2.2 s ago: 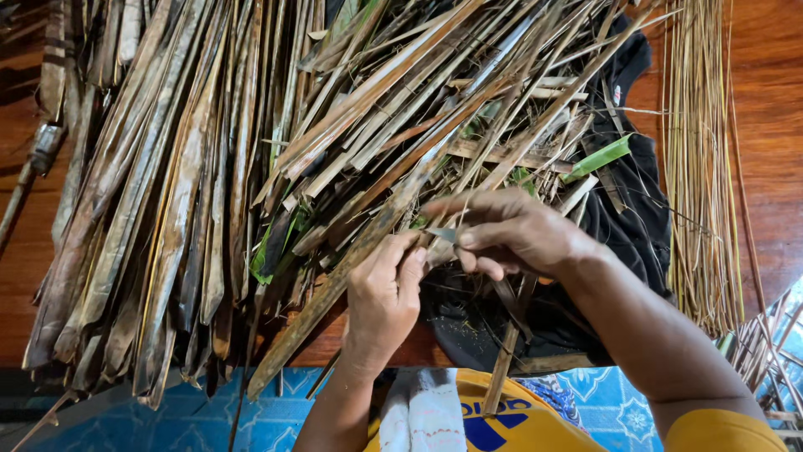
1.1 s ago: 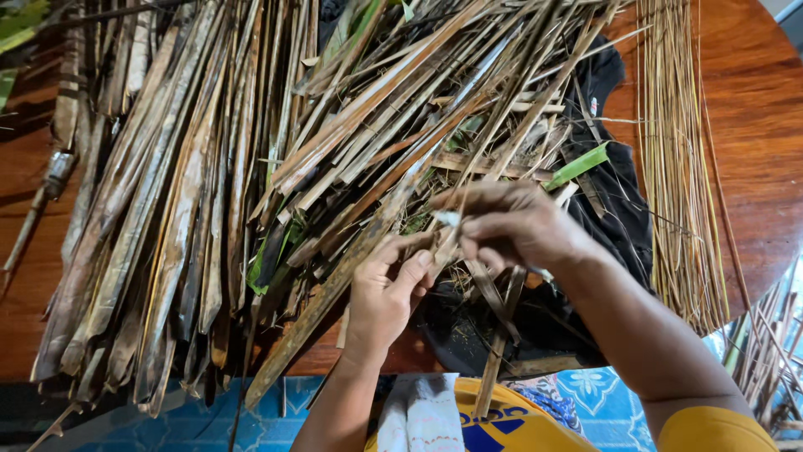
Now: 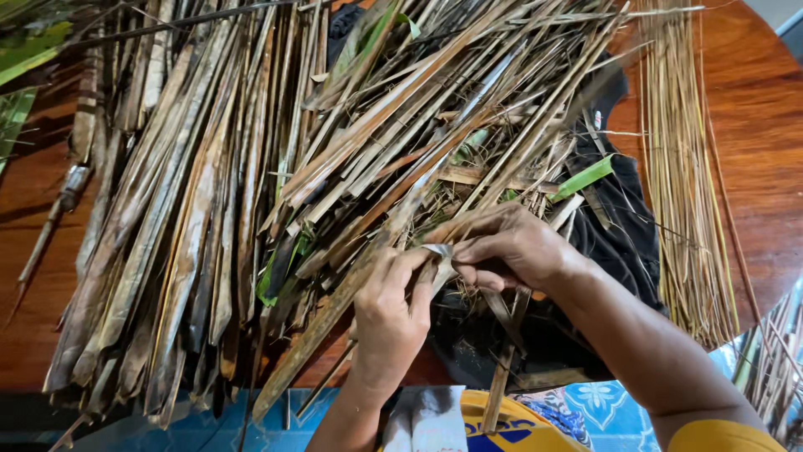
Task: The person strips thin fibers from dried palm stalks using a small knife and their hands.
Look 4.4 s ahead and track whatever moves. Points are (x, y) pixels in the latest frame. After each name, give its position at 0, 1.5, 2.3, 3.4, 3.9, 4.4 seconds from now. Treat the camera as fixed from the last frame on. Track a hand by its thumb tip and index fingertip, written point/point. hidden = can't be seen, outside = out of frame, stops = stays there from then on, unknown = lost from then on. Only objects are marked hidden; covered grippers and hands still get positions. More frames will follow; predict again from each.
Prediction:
small knife: (444, 251) (518, 169) (456, 219) (588, 107) (542, 147) (444, 232)
dried palm leaf stalk: (437, 251) (467, 230) (435, 243) (459, 201) (417, 184) (431, 234)
thin pale palm strip: hidden hidden hidden (524, 265) (573, 368) (573, 368)
left hand: (429, 266)/(431, 256) (397, 298)/(411, 302) (405, 257)/(409, 253) (345, 290)/(354, 280) (364, 245)/(370, 237) (421, 243)/(423, 236)
right hand: (458, 260)/(429, 239) (530, 180)/(524, 169) (465, 226)/(460, 211) (594, 117)/(585, 104) (550, 143)/(535, 123) (453, 237)/(434, 227)

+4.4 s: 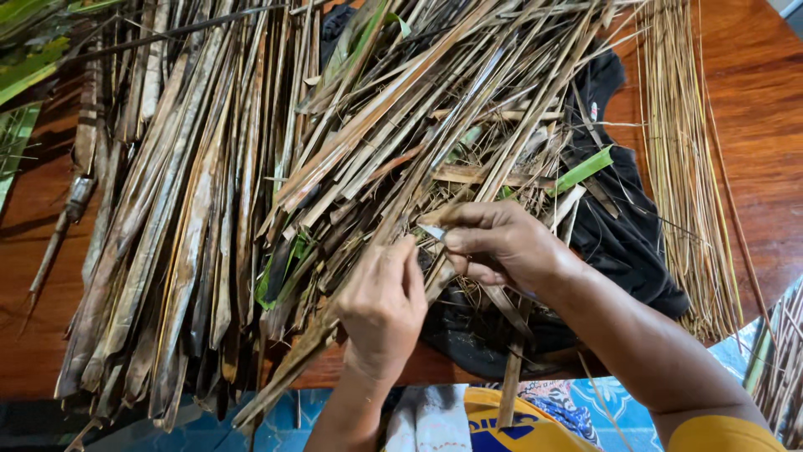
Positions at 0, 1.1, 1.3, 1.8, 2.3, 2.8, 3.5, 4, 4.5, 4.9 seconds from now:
small knife: (438, 234) (511, 134) (545, 121) (432, 245) (434, 230) (429, 234) (428, 236) (510, 150) (450, 197) (425, 249)
dried palm leaf stalk: (424, 236) (424, 232) (409, 241) (401, 250) (420, 238) (416, 238) (415, 241) (444, 218) (421, 238) (408, 247)
left hand: (415, 245)/(416, 238) (343, 306)/(350, 301) (289, 340)/(297, 331) (361, 273)/(367, 260) (408, 255)/(410, 237) (411, 245)/(410, 238) (409, 242)/(410, 244) (400, 272)/(400, 265) (386, 274)/(391, 271) (391, 261)/(393, 257)
right hand: (447, 238)/(428, 228) (526, 146)/(508, 142) (549, 138)/(540, 119) (444, 250)/(421, 245) (444, 235)/(435, 234) (435, 241)/(425, 233) (439, 238)/(431, 235) (519, 157)/(506, 148) (454, 220)/(466, 218) (435, 260)/(404, 235)

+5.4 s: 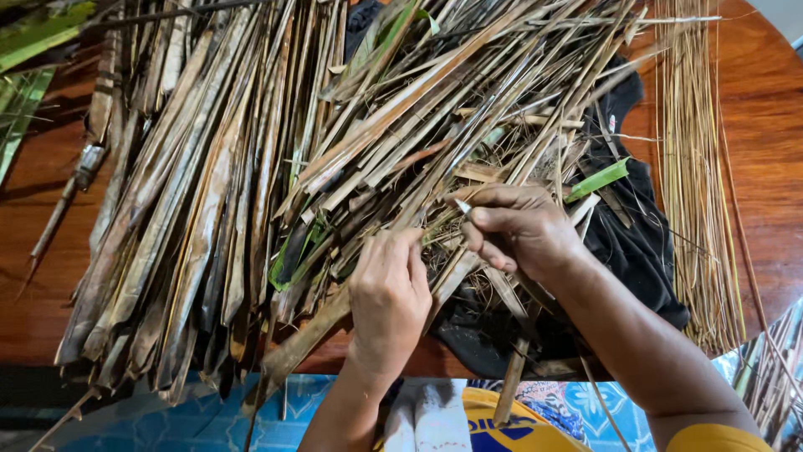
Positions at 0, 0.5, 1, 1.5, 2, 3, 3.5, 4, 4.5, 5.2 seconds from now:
small knife: (467, 208) (539, 146) (458, 223) (464, 220) (499, 178) (452, 234) (456, 231) (496, 186) (454, 225) (534, 148)
dried palm leaf stalk: (442, 223) (468, 207) (446, 223) (449, 224) (472, 213) (438, 231) (448, 232) (467, 215) (438, 238) (465, 216)
left hand: (415, 238)/(421, 229) (399, 262)/(409, 258) (434, 232)/(440, 225) (429, 237)/(436, 228) (438, 251)/(447, 252) (429, 236)/(427, 240) (438, 237)/(439, 243) (433, 245)/(429, 251) (420, 252)/(422, 251) (409, 266)/(411, 265)
right hand: (475, 216)/(456, 203) (551, 154)/(554, 156) (470, 228)/(456, 208) (473, 225)/(463, 205) (508, 181)/(504, 185) (459, 237)/(442, 221) (469, 234)/(463, 219) (506, 204)/(487, 178) (458, 232)/(460, 237) (541, 163)/(523, 153)

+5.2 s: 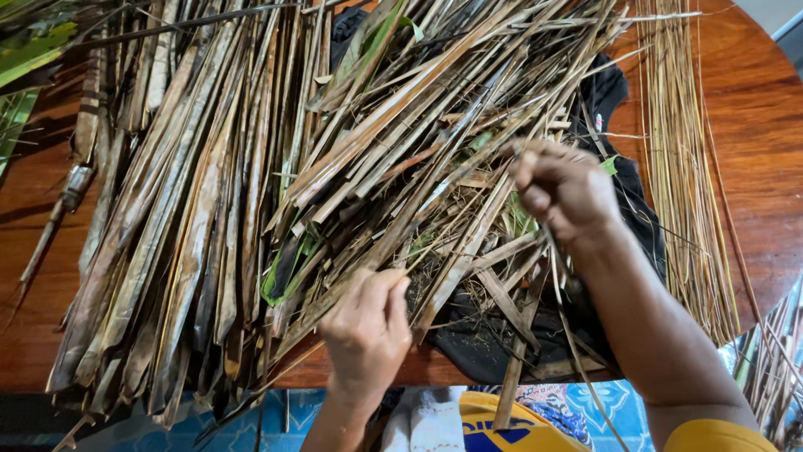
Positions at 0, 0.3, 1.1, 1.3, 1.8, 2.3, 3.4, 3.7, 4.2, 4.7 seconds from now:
small knife: (519, 151) (603, 121) (467, 218) (498, 188) (590, 129) (433, 246) (461, 205) (438, 232) (531, 136) (449, 213)
dried palm leaf stalk: (454, 222) (460, 197) (452, 235) (460, 229) (466, 203) (419, 251) (445, 224) (431, 236) (460, 208) (436, 227)
left hand: (400, 275)/(402, 275) (331, 294)/(336, 291) (439, 251)/(433, 256) (418, 267)/(414, 275) (353, 279)/(357, 281) (399, 267)/(399, 268) (422, 241)/(424, 243) (425, 239)/(425, 237) (398, 269)/(396, 266) (421, 248)/(423, 243)
right hand: (527, 165)/(509, 157) (602, 115)/(610, 92) (476, 226)/(464, 230) (509, 198)/(490, 192) (604, 135)/(598, 112) (438, 247)/(426, 250) (469, 211)/(458, 210) (448, 231)/(446, 232) (544, 139)/(529, 132) (464, 218)/(457, 209)

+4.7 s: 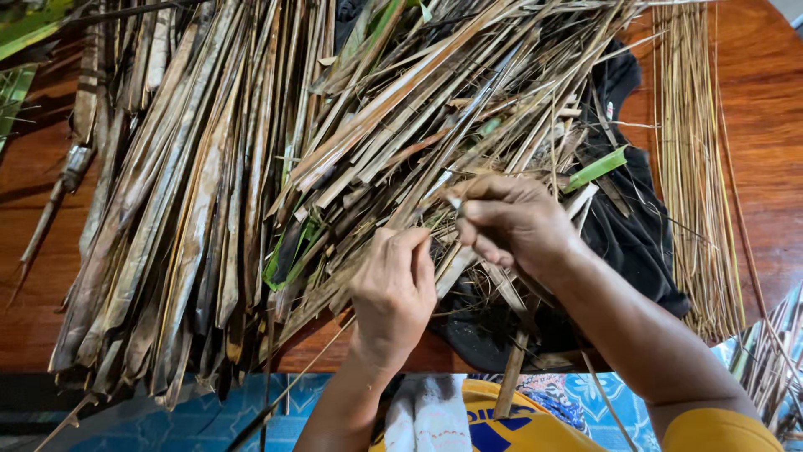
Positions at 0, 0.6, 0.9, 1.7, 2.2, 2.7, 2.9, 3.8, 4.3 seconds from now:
small knife: (455, 202) (439, 228) (462, 197) (488, 179) (492, 172) (443, 223) (487, 175) (561, 120) (456, 217)
dried palm leaf stalk: (442, 216) (433, 224) (443, 215) (447, 213) (451, 207) (434, 225) (455, 210) (476, 192) (441, 220)
left hand: (426, 237)/(428, 232) (425, 230)/(427, 226) (422, 232)/(426, 228) (412, 245)/(412, 239) (410, 240)/(416, 232) (425, 234)/(430, 229) (419, 243)/(425, 238) (394, 250)/(402, 242) (419, 244)/(426, 237)
right hand: (470, 207)/(464, 198) (451, 233)/(441, 224) (477, 200)/(472, 204) (491, 184)/(491, 204) (498, 179)/(478, 175) (452, 230)/(433, 222) (499, 177)/(477, 187) (564, 139)/(558, 124) (460, 222)/(462, 242)

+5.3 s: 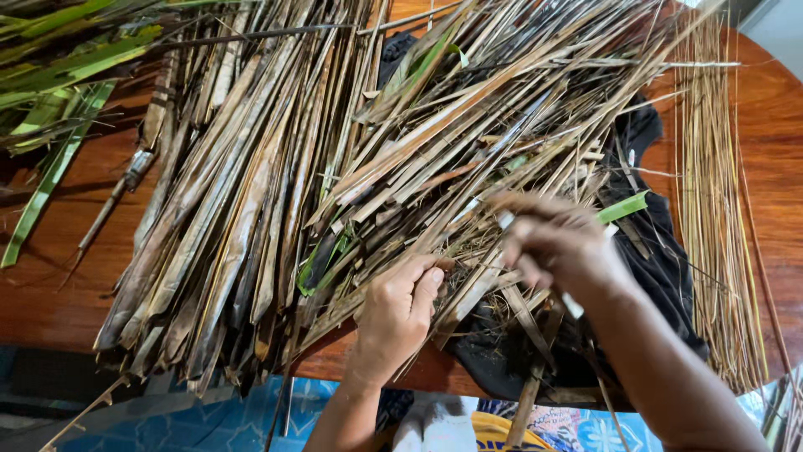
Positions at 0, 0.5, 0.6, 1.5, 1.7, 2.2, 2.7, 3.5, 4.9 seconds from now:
small knife: (507, 221) (462, 260) (462, 258) (527, 189) (564, 165) (489, 233) (485, 248) (560, 197) (460, 253)
dried palm leaf stalk: (479, 245) (454, 259) (455, 258) (490, 227) (505, 216) (474, 242) (476, 257) (523, 233) (451, 258)
left hand: (434, 271)/(451, 265) (449, 275)/(455, 274) (449, 273)/(457, 275) (446, 279)/(446, 264) (445, 280)/(451, 274) (454, 269)/(464, 249) (459, 265)/(470, 266) (470, 271)/(499, 300) (443, 273)/(444, 258)
right hand: (516, 223)/(491, 203) (471, 263)/(451, 255) (471, 259)/(453, 252) (536, 192)/(523, 199) (569, 175)/(552, 172) (498, 240)/(484, 233) (499, 250)/(479, 235) (568, 200)/(543, 185) (468, 256)/(450, 251)

